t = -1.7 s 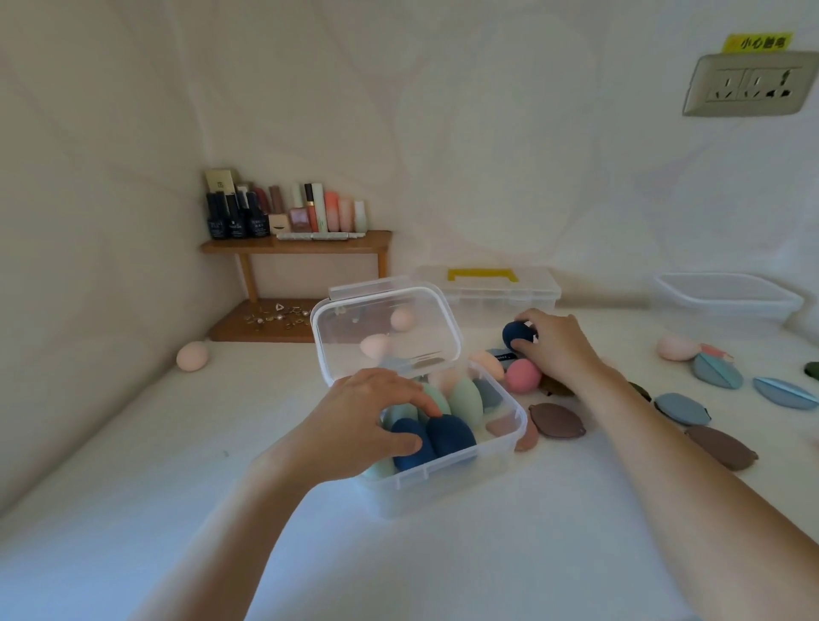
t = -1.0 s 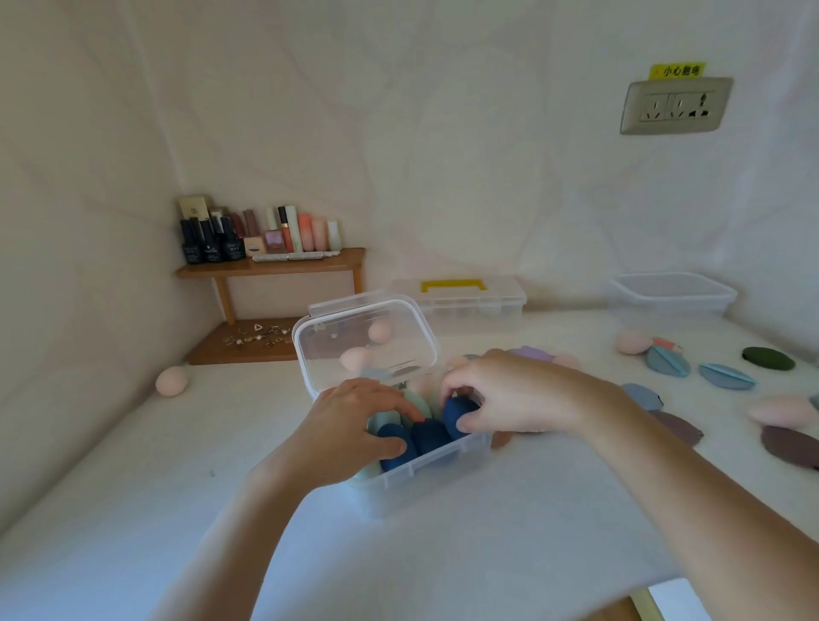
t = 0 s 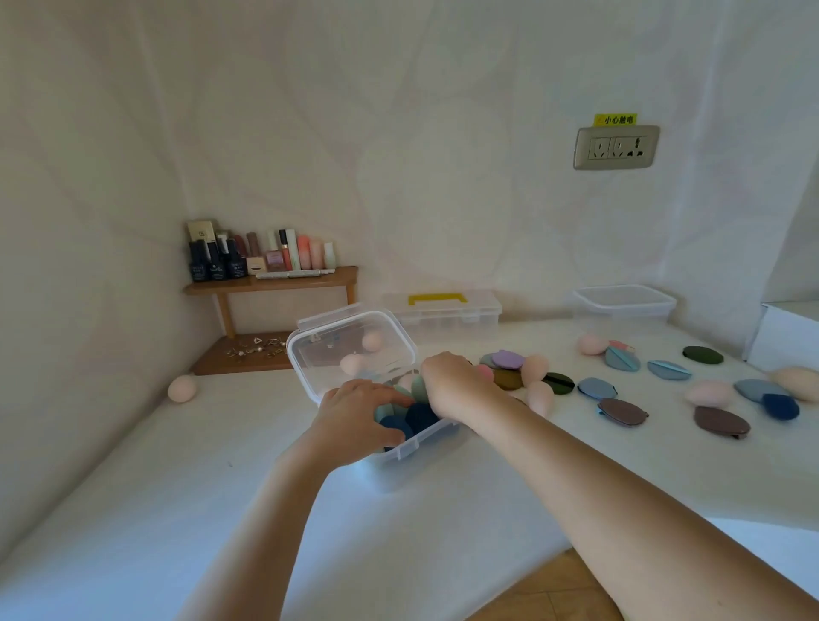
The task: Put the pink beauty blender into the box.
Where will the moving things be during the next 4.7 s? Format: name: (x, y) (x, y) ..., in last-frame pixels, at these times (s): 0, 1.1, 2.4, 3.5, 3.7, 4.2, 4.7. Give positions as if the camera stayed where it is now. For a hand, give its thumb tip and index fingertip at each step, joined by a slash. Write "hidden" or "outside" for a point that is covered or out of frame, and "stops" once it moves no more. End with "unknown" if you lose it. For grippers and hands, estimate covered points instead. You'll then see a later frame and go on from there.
clear lidded plastic box: (401, 433) (401, 433) (421, 462) (424, 460) (425, 457) (428, 441) (430, 439)
pale pink beauty blender: (540, 399) (538, 396) (410, 468) (414, 502) (417, 499) (349, 467) (349, 467)
pale pink beauty blender: (534, 369) (534, 369) (534, 369) (534, 369) (534, 369) (531, 355) (528, 340)
left hand: (404, 427)/(414, 395) (436, 461)/(432, 415) (408, 457)/(418, 427) (404, 465)/(417, 427) (408, 462)/(420, 430) (409, 434)/(423, 407) (410, 431)/(423, 407)
right hand: (442, 397)/(434, 386) (546, 409)/(528, 385) (417, 459)/(392, 467) (401, 480)/(408, 474) (402, 479)/(416, 470) (518, 361)/(508, 344) (523, 349)/(522, 317)

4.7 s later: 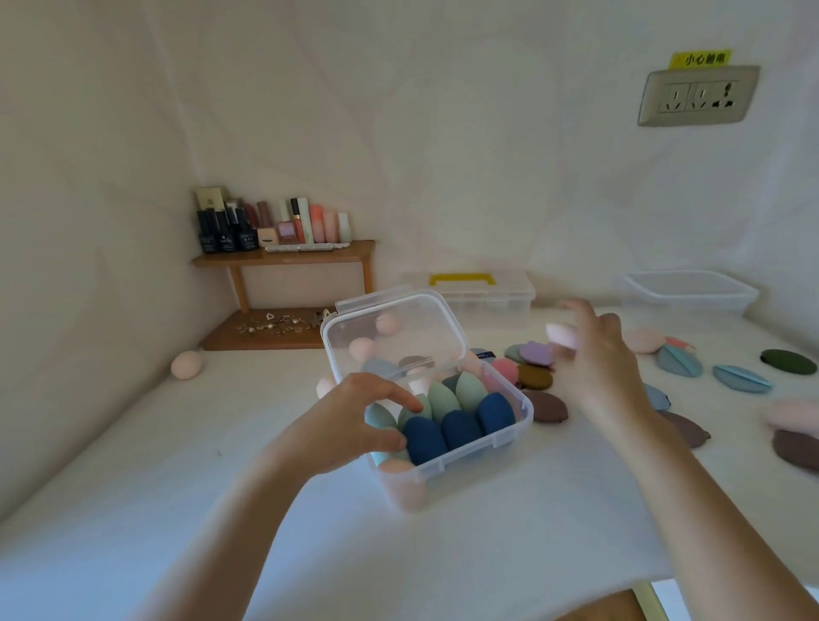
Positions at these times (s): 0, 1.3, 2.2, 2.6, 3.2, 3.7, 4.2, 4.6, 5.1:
clear lidded plastic box: (442, 438) (419, 452) (370, 435) (366, 443) (376, 434) (381, 437) (380, 435) (356, 447) (320, 441)
pale pink beauty blender: (562, 337) (419, 487) (308, 472) stops
pale pink beauty blender: (421, 379) (421, 379) (452, 329) (367, 413) (399, 437) (406, 448) (413, 450) (341, 458) (341, 458)
peach pink beauty blender: (468, 364) (468, 364) (468, 364) (468, 364) (468, 364) (468, 364) (468, 364) (468, 364) (416, 387)
left hand: (410, 436)/(426, 411) (395, 450)/(412, 415) (335, 431)/(360, 404) (370, 413)/(365, 409) (390, 435)/(381, 399) (392, 429)/(379, 398) (390, 430)/(381, 403) (347, 453)/(335, 428) (323, 451)/(310, 418)
right hand: (555, 347)/(556, 308) (415, 464)/(404, 449) (455, 335)/(457, 325) (364, 398)/(351, 400) (379, 434)/(379, 417) (410, 436)/(389, 429) (411, 415)/(403, 423) (434, 326)/(423, 330) (396, 384)/(412, 383)

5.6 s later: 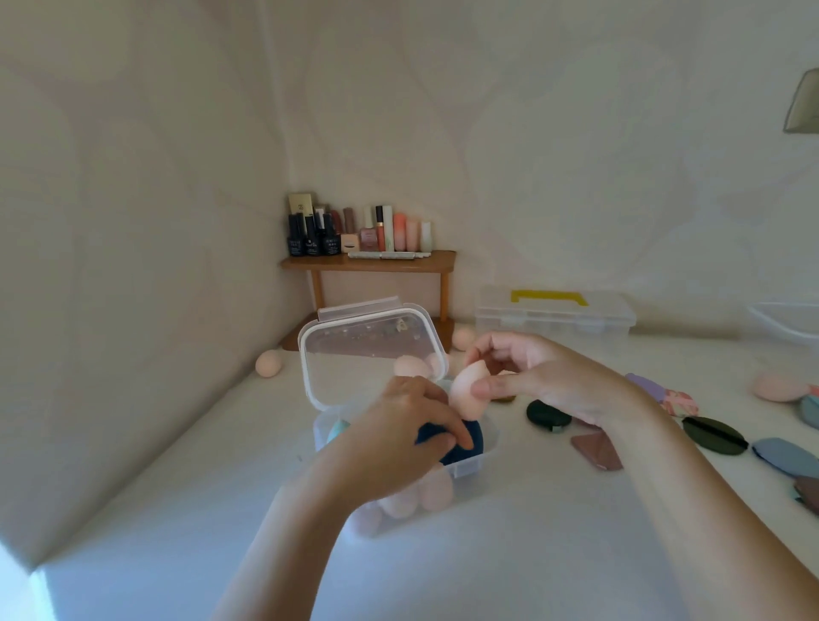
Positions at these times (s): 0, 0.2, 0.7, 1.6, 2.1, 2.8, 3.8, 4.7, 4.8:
clear lidded plastic box: (403, 464) (411, 462) (412, 463) (398, 491) (394, 496) (393, 480) (477, 597) outside outside
dark blue beauty blender: (466, 439) hidden hidden hidden (471, 416) (469, 424) stops
peach pink beauty blender: (470, 391) (471, 423) (463, 454) (474, 468) (481, 459) stops
left hand: (454, 430)/(477, 436) (471, 451)/(462, 468) (456, 441)/(466, 445) (453, 473)/(461, 456) (450, 454)/(458, 429) (336, 363)/(330, 372) (455, 517)/(453, 433) (463, 596)/(435, 437) (472, 587)/(442, 430)
right hand: (467, 393)/(462, 373) (469, 423)/(456, 410) (463, 440)/(461, 440) (484, 440)/(490, 438) (455, 437)/(463, 428) (419, 499)/(411, 452) (467, 566)/(475, 439) (533, 536)/(506, 497) (543, 536)/(516, 499)

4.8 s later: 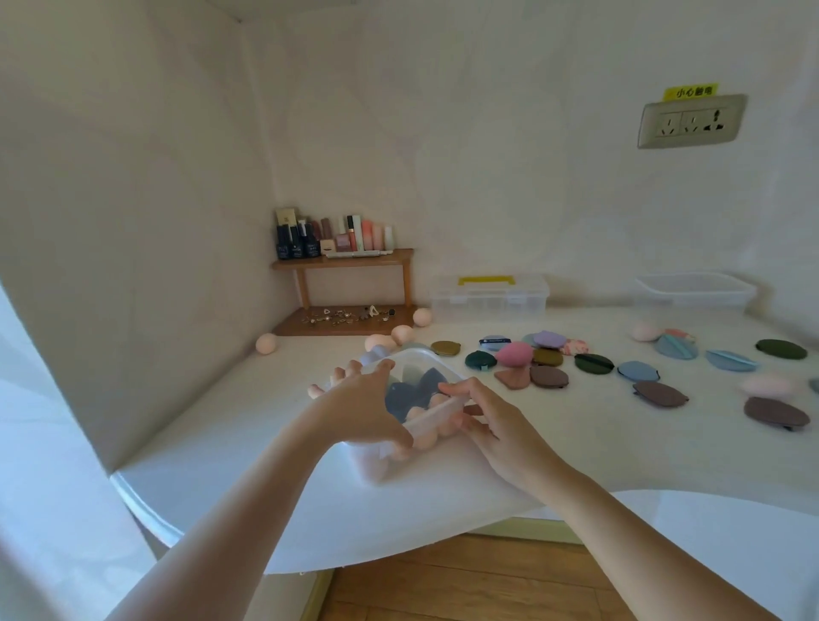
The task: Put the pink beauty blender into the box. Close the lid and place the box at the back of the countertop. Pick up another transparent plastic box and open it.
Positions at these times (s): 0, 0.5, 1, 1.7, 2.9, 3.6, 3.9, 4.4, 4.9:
clear lidded plastic box: (402, 412) (513, 305) (622, 249) (604, 300) stops
dark blue beauty blender: (433, 384) (539, 304) (633, 237) hidden hidden hidden hidden hidden hidden
pale pink beauty blender: (374, 464) hidden hidden (563, 337) (568, 311) stops
pale pink beauty blender: (401, 447) hidden hidden (585, 331) (589, 310) stops
pale pink beauty blender: (421, 428) (511, 345) (556, 334) (612, 320) (609, 311) stops
peach pink beauty blender: (444, 412) (542, 334) (584, 325) (634, 314) hidden hidden hidden (628, 308) (628, 308)
clear lidded plastic box: (694, 297) (694, 297) (694, 297) (694, 297) (705, 294) (693, 252) (647, 287) (568, 367) (526, 404)
pale pink beauty blender: (646, 332) (646, 332) (646, 332) (685, 342) (671, 343) stops
left hand: (410, 443)/(394, 359) (520, 355)/(517, 252) (627, 279)/(605, 209) (605, 312)/(608, 273) (691, 303)/(692, 284) (662, 263)/(664, 244) (611, 309)/(618, 288) (561, 433)/(566, 406) (545, 458)/(537, 396)
right hand: (455, 412)/(437, 390) (597, 327)/(590, 293) (666, 326)/(674, 315) (688, 341)/(681, 323) (764, 350)/(765, 347) (781, 296)/(765, 297) (739, 269)/(729, 296) (630, 360)/(638, 365) (581, 389)/(594, 395)

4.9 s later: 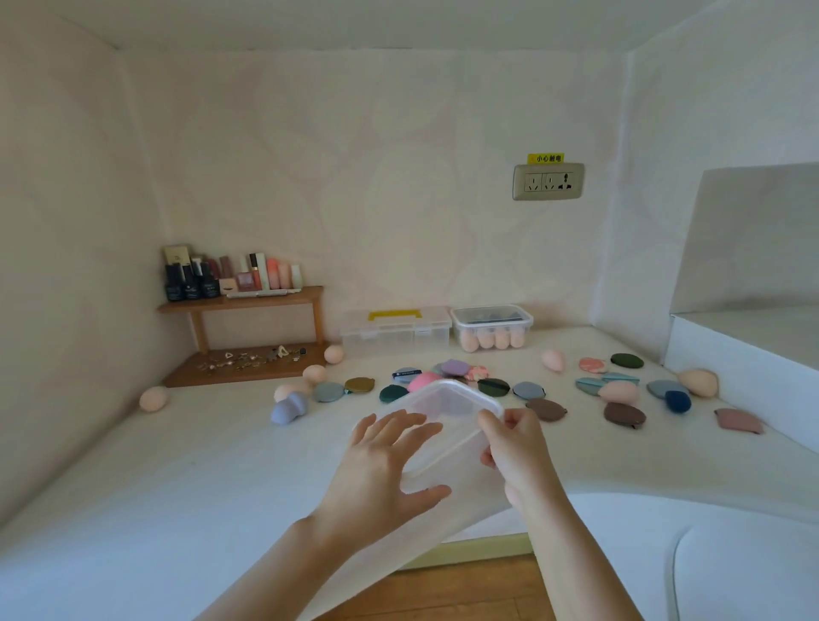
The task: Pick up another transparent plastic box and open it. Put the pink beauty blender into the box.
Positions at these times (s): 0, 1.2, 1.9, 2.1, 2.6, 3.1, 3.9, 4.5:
clear lidded plastic box: (435, 435) (380, 440) (377, 430) (378, 429) (371, 434) (381, 433) (380, 435) (368, 439)
lavender beauty blender: (288, 408) (288, 408) (288, 408) (292, 404) (331, 377) (328, 435) (335, 436) (320, 440)
left hand: (453, 488)/(443, 428) (314, 318)/(324, 338) (276, 377)/(285, 388) (306, 407)/(299, 397) (340, 385)/(331, 358) (339, 427)/(334, 412) (335, 447)/(332, 381) (323, 445)/(329, 392)
right hand: (481, 416)/(491, 420) (416, 441)/(432, 418) (405, 447)/(433, 423) (407, 445)/(433, 422) (405, 442)/(423, 422) (406, 442)/(422, 425) (432, 400)/(428, 421) (425, 373)/(410, 364)

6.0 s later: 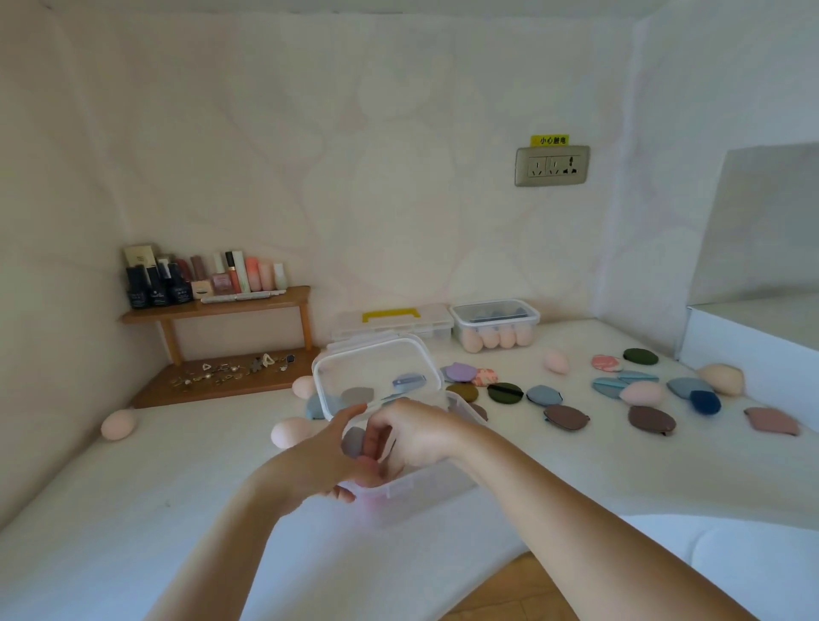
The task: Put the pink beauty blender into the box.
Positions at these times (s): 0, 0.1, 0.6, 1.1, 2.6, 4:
clear lidded plastic box: (416, 465) (416, 463) (429, 452) (435, 446) (423, 459) (415, 444)
lavender beauty blender: (354, 442) (356, 439) (373, 435) (382, 431) (372, 436) (367, 430)
hot pink beauty blender: (369, 487) (371, 483) (388, 473) (396, 467) (384, 465) (388, 448)
light pink beauty blender: (641, 393) (641, 393) (641, 393) (630, 399) (395, 497) (401, 477)
left hand: (384, 485)/(377, 407) (380, 477)/(377, 407) (394, 464)/(387, 406) (397, 464)/(396, 401) (390, 467)/(388, 409) (298, 437)/(293, 412)
right hand: (373, 479)/(365, 460) (388, 474)/(372, 451) (551, 361)/(546, 358) (637, 401)/(643, 381) (393, 493)/(396, 477) (376, 386)/(379, 374)

